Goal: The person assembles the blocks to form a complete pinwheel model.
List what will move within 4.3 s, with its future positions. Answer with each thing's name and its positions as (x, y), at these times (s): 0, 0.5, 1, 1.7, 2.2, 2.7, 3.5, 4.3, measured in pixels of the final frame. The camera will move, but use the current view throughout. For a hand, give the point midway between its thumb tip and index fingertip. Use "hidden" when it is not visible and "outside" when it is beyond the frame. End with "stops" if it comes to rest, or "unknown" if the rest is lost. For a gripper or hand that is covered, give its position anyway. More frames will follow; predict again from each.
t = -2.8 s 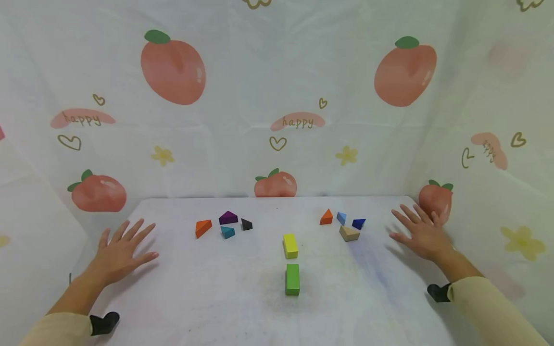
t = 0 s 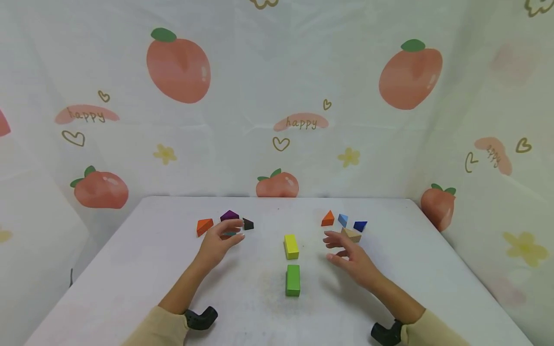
left hand: (240, 230) (257, 234) (272, 237) (282, 244) stops
right hand: (323, 245) (310, 255) (299, 268) (294, 280) (292, 280) (292, 281) (295, 270) (291, 270)

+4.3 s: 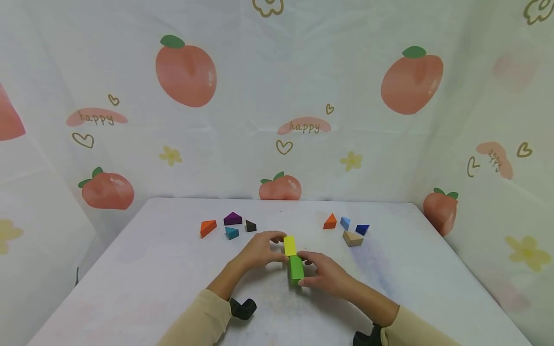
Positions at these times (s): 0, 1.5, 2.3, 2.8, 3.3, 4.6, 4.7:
left hand: (286, 249) (285, 252) (285, 253) (285, 252) (289, 259) (292, 267) (292, 267)

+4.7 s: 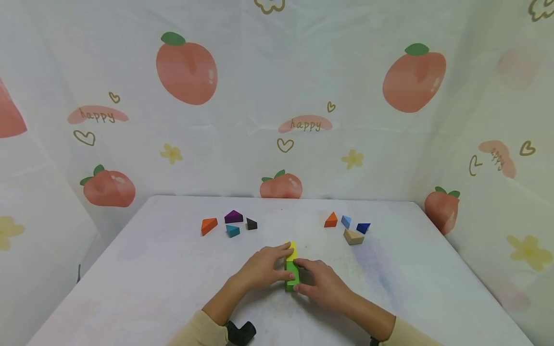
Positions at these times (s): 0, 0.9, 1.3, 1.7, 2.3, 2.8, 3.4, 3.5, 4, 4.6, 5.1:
dark blue triangular block: (363, 228) (363, 228) (363, 228) (363, 228) (363, 228) (363, 228) (363, 227) (362, 227) (363, 225) (360, 215) (347, 212)
right hand: (291, 277) (309, 257) (322, 239) (334, 230) (348, 222) (359, 224) (362, 230) (362, 231) (361, 230) (358, 219) (346, 216)

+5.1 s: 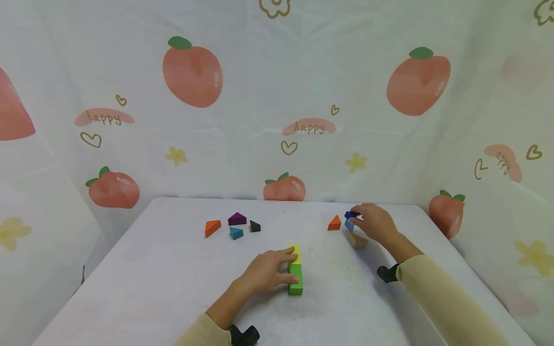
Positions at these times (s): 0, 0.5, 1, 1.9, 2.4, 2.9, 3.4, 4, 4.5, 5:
dark blue triangular block: (351, 214) (339, 215) (325, 217) (305, 231) (299, 236) (296, 237) (295, 240) stops
right hand: (350, 219) (336, 219) (322, 221) (300, 236) (295, 243) (292, 243) (293, 240) (291, 243) stops

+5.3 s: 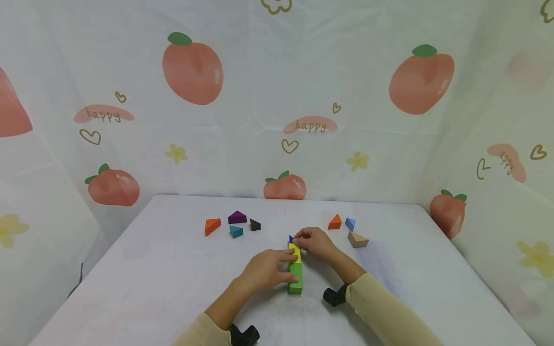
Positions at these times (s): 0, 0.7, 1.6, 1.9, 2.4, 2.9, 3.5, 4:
right hand: (291, 243) (297, 240) (324, 231) (335, 227) (346, 232) (350, 240) (351, 240) (346, 236)

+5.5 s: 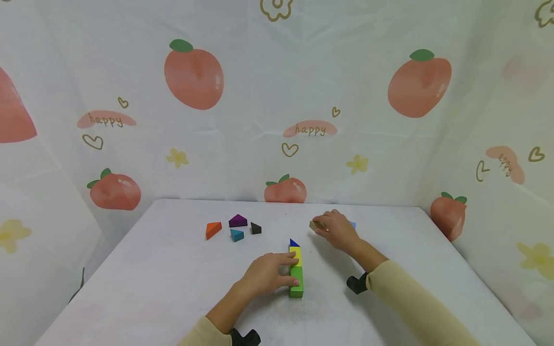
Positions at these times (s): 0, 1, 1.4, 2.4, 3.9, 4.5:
natural wood triangular block: (315, 227) (301, 236) (299, 238) stops
right hand: (312, 229) (297, 240) (295, 242) (297, 245) (295, 246) (301, 240)

